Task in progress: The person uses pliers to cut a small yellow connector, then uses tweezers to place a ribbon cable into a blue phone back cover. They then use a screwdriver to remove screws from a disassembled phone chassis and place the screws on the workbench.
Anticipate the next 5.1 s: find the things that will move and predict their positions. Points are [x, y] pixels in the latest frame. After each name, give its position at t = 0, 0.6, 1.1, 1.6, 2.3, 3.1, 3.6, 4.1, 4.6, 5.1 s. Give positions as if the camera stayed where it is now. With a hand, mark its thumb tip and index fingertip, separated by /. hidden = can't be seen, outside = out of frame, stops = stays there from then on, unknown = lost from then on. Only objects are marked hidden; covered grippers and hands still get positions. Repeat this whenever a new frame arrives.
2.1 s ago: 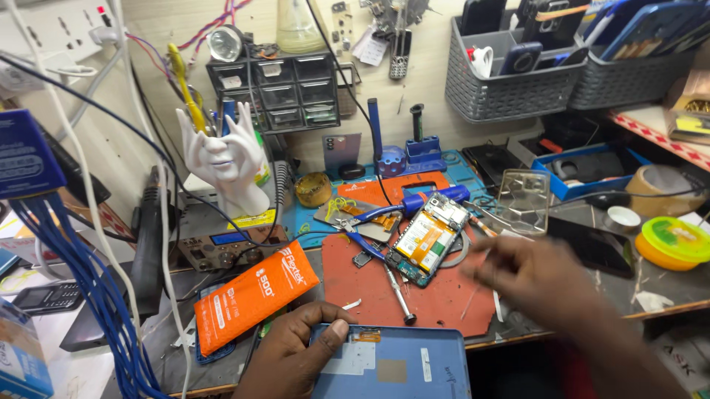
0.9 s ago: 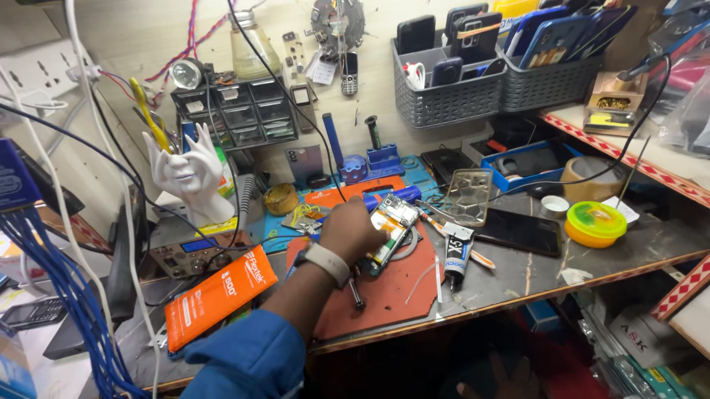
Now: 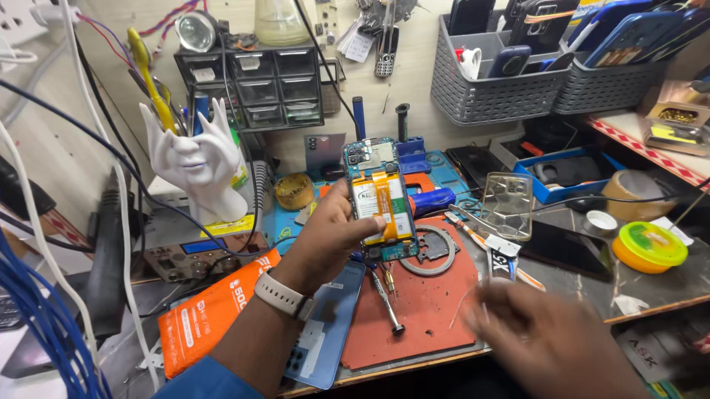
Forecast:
open phone chassis with battery: [379, 199] [371, 210] [370, 217] [338, 209] [342, 211] [376, 229] [374, 241] [363, 253] [344, 237] [322, 223]
black motherboard cover plate: [433, 243] [433, 243] [433, 243] [433, 243] [433, 243] [388, 188] [385, 197] [377, 207] [348, 192] [325, 180]
left hand: [378, 222]/[377, 185] [373, 229]/[368, 194] [370, 233]/[369, 203] [337, 199]/[340, 188] [335, 195]/[346, 190] [369, 230]/[375, 208] [355, 204]/[376, 214] [340, 199]/[368, 210] [331, 198]/[334, 181] [309, 186]/[311, 171]
right hand: [480, 295]/[503, 254] [401, 248]/[400, 232] [402, 239]/[398, 237] [423, 246]/[436, 223] [441, 259]/[432, 232] [390, 178]/[384, 172] [386, 187]/[387, 180] [385, 202]/[381, 202] [386, 198]/[392, 193] [402, 301]/[418, 302]

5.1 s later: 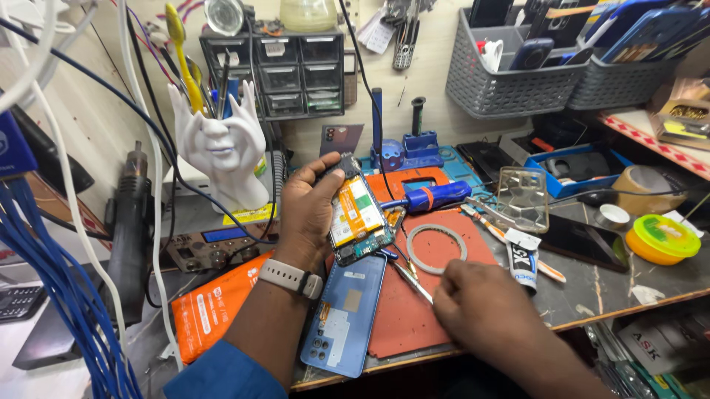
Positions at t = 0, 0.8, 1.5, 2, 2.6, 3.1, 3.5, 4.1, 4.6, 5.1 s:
open phone chassis with battery: [353, 211] [363, 219] [359, 219] [360, 220] [379, 254] [382, 254] [382, 256] [380, 253] [380, 252] [375, 248]
black motherboard cover plate: [345, 167] [352, 177] [347, 177] [348, 181] [392, 202] [398, 203] [397, 204] [392, 202] [388, 201] [381, 197]
silver precision screwdriver: [414, 283] [422, 280] [428, 220] [432, 213] [459, 206] [465, 203] [464, 205] [453, 208] [431, 196] [409, 199]
left hand: [342, 171]/[342, 155] [349, 178]/[352, 164] [347, 180]/[347, 165] [349, 186]/[352, 172] [397, 227]/[402, 218] [401, 227]/[402, 225] [401, 230]/[402, 227] [386, 227]/[397, 217] [383, 217]/[395, 214] [379, 215]/[392, 213]
right hand: [436, 292]/[452, 293] [455, 287]/[456, 271] [427, 226]/[436, 192] [431, 224]/[441, 199] [460, 212]/[475, 190] [458, 214]/[477, 189] [453, 218]/[472, 191] [440, 223]/[461, 188] [422, 205]/[437, 182] [409, 209]/[428, 188]

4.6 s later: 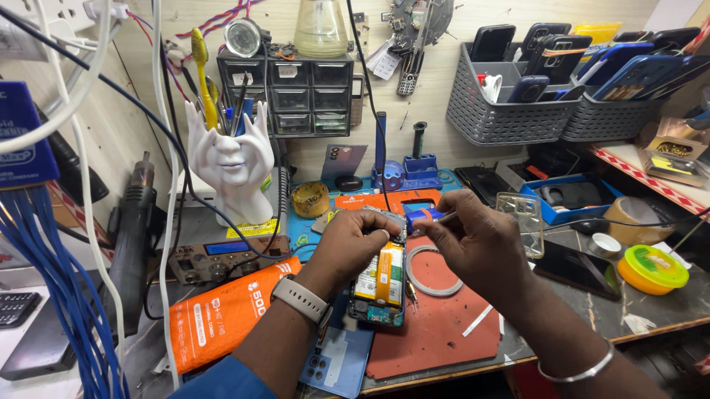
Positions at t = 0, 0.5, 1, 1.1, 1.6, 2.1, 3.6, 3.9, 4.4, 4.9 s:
blue phone back cover: [342, 354] [342, 354] [342, 354] [342, 354] [342, 354] [418, 292] [479, 238] stops
open phone chassis with battery: [380, 272] [376, 268] [374, 269] [372, 263] [355, 228] [350, 230] [346, 221] [346, 224] [349, 227] [377, 290]
black motherboard cover plate: [390, 222] [384, 218] [385, 221] [383, 215] [359, 186] [349, 189] [341, 187] [344, 187] [346, 190] [397, 243]
silver precision screwdriver: [437, 221] [424, 220] [427, 219] [426, 216] hidden hidden [402, 279] [367, 294] [386, 297] [470, 280]
left hand: [385, 238]/[396, 235] [381, 235]/[394, 234] [378, 233]/[389, 226] [377, 228]/[390, 222] [348, 197]/[355, 187] [336, 194]/[346, 187] [317, 178]/[345, 180] [318, 179]/[346, 181] [324, 185]/[344, 185] [388, 263]/[401, 261]
right hand: [424, 228]/[439, 206] [412, 231]/[431, 212] [416, 227]/[433, 209] [414, 237]/[431, 202] [396, 334]/[382, 318] [464, 315]/[445, 305] [396, 284]/[404, 265] [362, 301]/[362, 283] [386, 300]/[389, 284] [475, 286]/[486, 271]

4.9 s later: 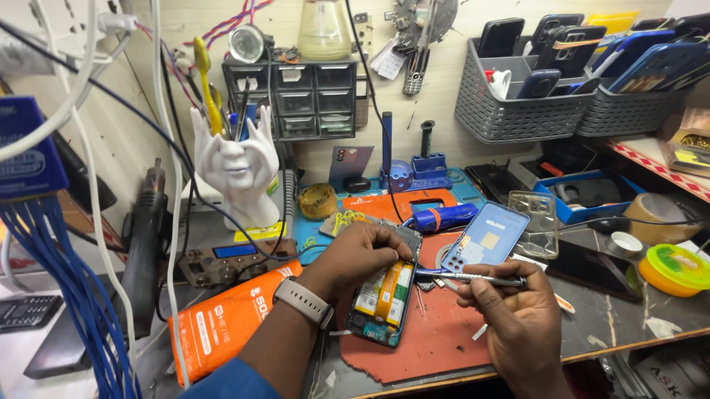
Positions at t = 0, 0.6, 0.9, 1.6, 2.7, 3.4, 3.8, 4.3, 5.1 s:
open phone chassis with battery: [384, 288] [393, 296] [392, 296] [393, 295] [392, 298] [391, 298] [388, 295] [387, 296] [327, 219]
black motherboard cover plate: [404, 241] [418, 249] [417, 249] [418, 249] [409, 257] [407, 255] [404, 252] [403, 254] [335, 161]
silver precision screwdriver: [479, 278] [475, 278] [475, 278] [474, 278] [464, 267] [450, 237] [437, 238] [438, 241] [376, 317]
left hand: [395, 261]/[408, 258] [416, 278]/[415, 274] [416, 277]/[412, 275] [417, 281]/[417, 275] [414, 287]/[425, 251] [408, 272]/[422, 250] [401, 258]/[420, 244] [405, 257]/[419, 242] [316, 180]/[333, 144]
right hand: [484, 284]/[495, 268] [477, 284]/[490, 271] [477, 284]/[491, 272] [475, 285]/[487, 272] [454, 272]/[468, 252] [438, 249]/[452, 223] [430, 249]/[431, 213] [424, 253]/[440, 220] [377, 331]/[382, 309]

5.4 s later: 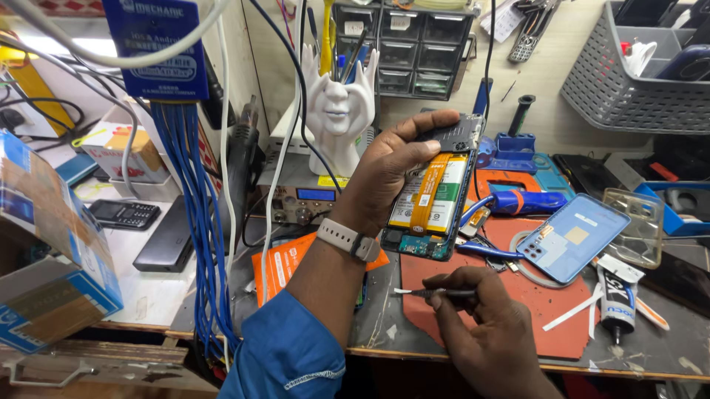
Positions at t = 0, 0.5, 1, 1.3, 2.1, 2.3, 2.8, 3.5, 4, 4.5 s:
open phone chassis with battery: [432, 190] [435, 191] [446, 253] [459, 282] [453, 281] [455, 279] [459, 283] stops
black motherboard cover plate: [453, 134] [453, 141] [483, 210] [497, 242] [496, 243] [493, 239] stops
silver precision screwdriver: [444, 293] [446, 294] [567, 273] [560, 273] [557, 279] [564, 280] [573, 247] [548, 222] [543, 214] [542, 206]
left hand: [434, 149]/[456, 120] [439, 151]/[454, 127] [464, 217]/[476, 219] [489, 269]/[499, 256] [491, 269]/[486, 259] [486, 272]/[496, 247] [480, 249]/[503, 219] [479, 248]/[494, 222] [476, 249]/[493, 228] [482, 248]/[499, 225]
right hand: [438, 301]/[448, 285] [439, 303]/[450, 287] [586, 282]/[598, 263] [574, 277]/[588, 264] [555, 283]/[576, 272] [562, 282]/[587, 270] [563, 249]/[602, 223] [535, 222]/[562, 203] [531, 220]/[550, 198] [533, 209]/[551, 186]

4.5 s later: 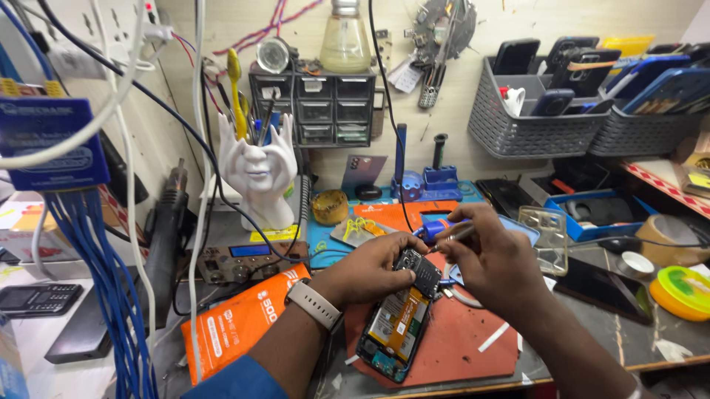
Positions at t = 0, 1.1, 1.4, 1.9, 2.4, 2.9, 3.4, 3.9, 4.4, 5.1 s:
open phone chassis with battery: [399, 316] [377, 258] [380, 266] [381, 336] [384, 336] [383, 335] [381, 335] [382, 334] [383, 334] [364, 243]
black motherboard cover plate: [419, 270] [388, 219] [392, 227] [418, 300] [417, 301] [417, 300] [415, 301] [416, 298] [417, 298] [375, 201]
silver precision screwdriver: [450, 238] [499, 292] [498, 290] [494, 309] [487, 311] [485, 311] [474, 299] [473, 296] [473, 299] [348, 336]
left hand: [412, 282]/[426, 257] [378, 226]/[381, 216] [386, 234]/[388, 223] [409, 314]/[425, 290] [409, 314]/[425, 288] [409, 314]/[426, 287] [408, 315]/[425, 288] [407, 313]/[422, 288] [409, 313]/[425, 287] [360, 204]/[372, 189]
right hand: [444, 242]/[455, 220] [490, 300]/[503, 272] [490, 297]/[505, 269] [480, 313]/[508, 292] [476, 316]/[498, 292] [473, 319]/[495, 295] [460, 301]/[479, 283] [460, 301]/[481, 284] [465, 307]/[479, 277] [349, 347]/[350, 327]

